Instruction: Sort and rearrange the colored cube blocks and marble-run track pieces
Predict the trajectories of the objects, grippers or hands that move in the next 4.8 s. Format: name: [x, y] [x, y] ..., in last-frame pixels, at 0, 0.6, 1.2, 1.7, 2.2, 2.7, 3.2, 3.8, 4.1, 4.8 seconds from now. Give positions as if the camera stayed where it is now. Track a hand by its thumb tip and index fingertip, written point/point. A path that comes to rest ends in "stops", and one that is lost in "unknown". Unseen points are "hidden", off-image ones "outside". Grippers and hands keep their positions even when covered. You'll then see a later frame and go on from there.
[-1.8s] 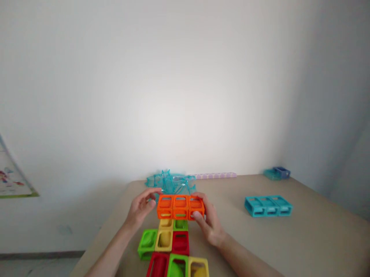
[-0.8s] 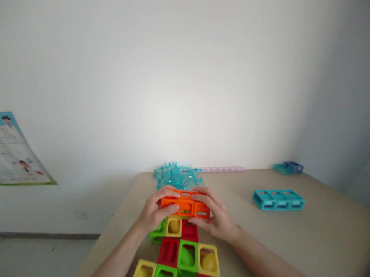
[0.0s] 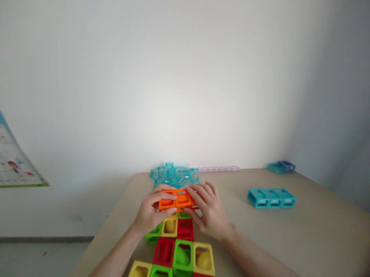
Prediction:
orange three-cube bar: [182, 199] [229, 197] [296, 232] [278, 217] [277, 214] stops
left hand: [174, 208]/[176, 198] [152, 189]/[153, 183] [151, 189]/[153, 185] [152, 189]/[154, 185] [151, 188]/[153, 184] [151, 189]/[153, 184] [163, 198]/[167, 199] [174, 206]/[177, 207] stops
right hand: [188, 210]/[184, 189] [243, 198]/[230, 189] [285, 221]/[278, 195] [256, 202]/[252, 185] [253, 201]/[247, 184] [261, 203]/[253, 184] [250, 221]/[241, 216] [196, 215]/[192, 214] [196, 222]/[195, 220] outside

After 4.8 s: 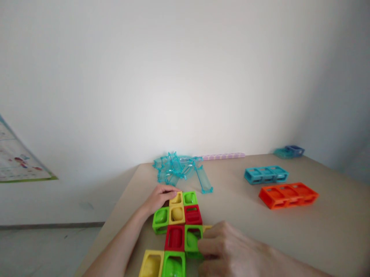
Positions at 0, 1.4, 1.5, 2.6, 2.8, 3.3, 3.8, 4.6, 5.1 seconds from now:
red cube block: [193, 215] [195, 215] [195, 215] [196, 194] [193, 196] [194, 197] [200, 199] [193, 196] [194, 196]
yellow cube block: [208, 229] [208, 229] [208, 229] [208, 229] [208, 229] [208, 229] [208, 229] [208, 229] [218, 242]
green cube block: [194, 240] [194, 240] [194, 240] [194, 240] [194, 240] [194, 240] [194, 240] [192, 248] [200, 241]
left hand: [178, 194]/[182, 193] [188, 215]/[183, 188] [188, 214]/[182, 189] [186, 207]/[185, 187] [188, 210]/[186, 189] [189, 212]/[186, 190] [191, 217]/[189, 191] [187, 207]/[186, 192] [189, 206]/[185, 192]
right hand: outside [196, 207]/[203, 211] [196, 208]/[204, 218] [204, 200]/[201, 201] [201, 207]/[196, 205] [202, 207]/[200, 201] [205, 194]/[212, 218] [200, 265]/[182, 243] [213, 257]/[195, 240]

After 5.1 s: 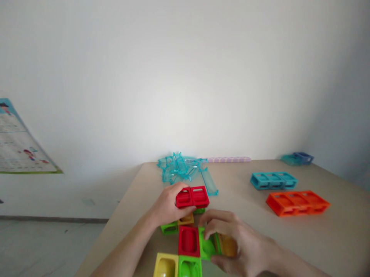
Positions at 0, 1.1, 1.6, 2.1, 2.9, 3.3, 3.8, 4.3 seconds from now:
red cube block: [184, 198] [184, 197] [184, 197] [184, 197] [184, 196] [184, 195] [182, 192] [179, 189]
red cube block: [200, 197] [200, 195] [200, 195] [200, 195] [199, 195] [199, 194] [197, 189] [194, 184]
red cube block: [189, 241] hidden [179, 240] [179, 236] [183, 235] [185, 228] [191, 220] [199, 208]
yellow cube block: [229, 245] hidden hidden hidden hidden hidden hidden [223, 237]
green cube block: [209, 243] hidden hidden [207, 219] stops
yellow cube block: [166, 266] [166, 266] [164, 260] [172, 261] [163, 262] [188, 239] stops
green cube block: [190, 268] [190, 268] [181, 267] [182, 267] [183, 268] [208, 245] stops
left hand: [195, 208]/[192, 193] [195, 207]/[192, 190] [196, 207]/[191, 190] [195, 207]/[192, 190] [197, 206]/[191, 191] [196, 203]/[192, 193] [192, 198]/[189, 187] [191, 193]/[186, 182]
right hand: [221, 261]/[203, 242] [197, 271]/[166, 251] [198, 258]/[175, 251] [193, 268]/[187, 255] [185, 261]/[192, 248] [193, 236]/[200, 239] [201, 220]/[207, 229] [209, 206]/[213, 217]

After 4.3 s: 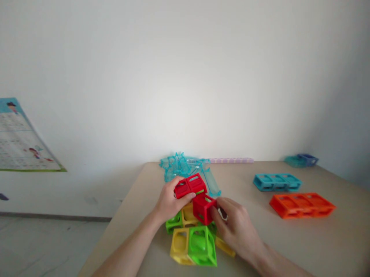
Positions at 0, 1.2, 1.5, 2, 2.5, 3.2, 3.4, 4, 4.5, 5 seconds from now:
red cube block: [183, 189] [181, 194] [182, 195] [185, 194] [185, 196] [229, 164] [248, 189] [334, 246] stops
red cube block: [197, 185] [198, 195] [199, 197] [203, 198] [204, 199] [246, 168] [270, 191] outside stops
red cube block: [204, 209] [221, 198] [218, 200] [222, 202] [224, 203] [265, 173] [298, 194] outside stops
left hand: [195, 194]/[190, 183] [191, 202]/[190, 187] [192, 205]/[189, 184] [195, 210]/[191, 182] [195, 212]/[192, 188] [193, 200]/[193, 181] [192, 199]/[194, 185] [193, 199]/[195, 191] stops
right hand: [213, 207]/[217, 218] [222, 198]/[215, 189] [224, 195]/[214, 186] [215, 210]/[215, 192] [213, 211]/[216, 193] [249, 173]/[254, 167] [284, 195]/[279, 186] [364, 233]/[342, 213] [293, 203]/[283, 186] [279, 195]/[270, 180]

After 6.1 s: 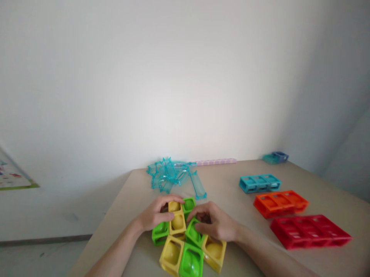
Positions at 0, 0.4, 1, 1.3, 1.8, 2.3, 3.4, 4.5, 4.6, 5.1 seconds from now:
yellow cube block: [214, 252] [214, 252] [206, 232] [206, 227] [206, 228] [205, 224] [206, 225] [202, 219] [203, 216] [189, 200]
green cube block: [196, 232] [195, 233] [189, 225] [189, 225] [189, 225] [189, 225] [190, 229] [186, 225] stops
green cube block: [191, 262] [191, 262] [191, 262] [191, 262] [195, 254] [190, 254] [187, 258] stops
left hand: [176, 218]/[183, 203] [175, 219]/[183, 205] [172, 221]/[181, 206] [172, 220]/[181, 200] [175, 219]/[182, 200] [177, 235]/[184, 209] [176, 234]/[184, 211] [176, 232]/[183, 222] [176, 232]/[184, 223] [176, 219]/[181, 189]
right hand: [194, 229]/[189, 225] [195, 226]/[191, 212] [200, 222]/[194, 203] [199, 217]/[193, 205] [208, 272]/[185, 209] [202, 249]/[189, 208] [195, 226]/[201, 215] [192, 225]/[199, 216] [194, 210]/[201, 211] [193, 209]/[191, 196]

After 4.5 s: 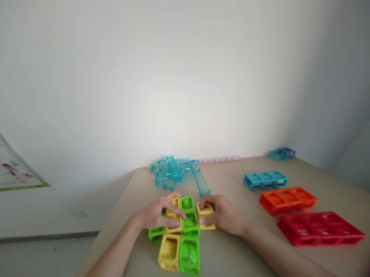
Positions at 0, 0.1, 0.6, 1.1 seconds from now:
yellow cube block: [206, 215] [207, 213] [192, 197] [175, 191]
left hand: [180, 228]/[187, 219] [181, 229]/[188, 220] [180, 216]/[185, 187] [173, 192]/[174, 189]
right hand: [197, 222]/[203, 213] [198, 207]/[205, 208] [197, 206]/[194, 193] [196, 221]/[189, 201]

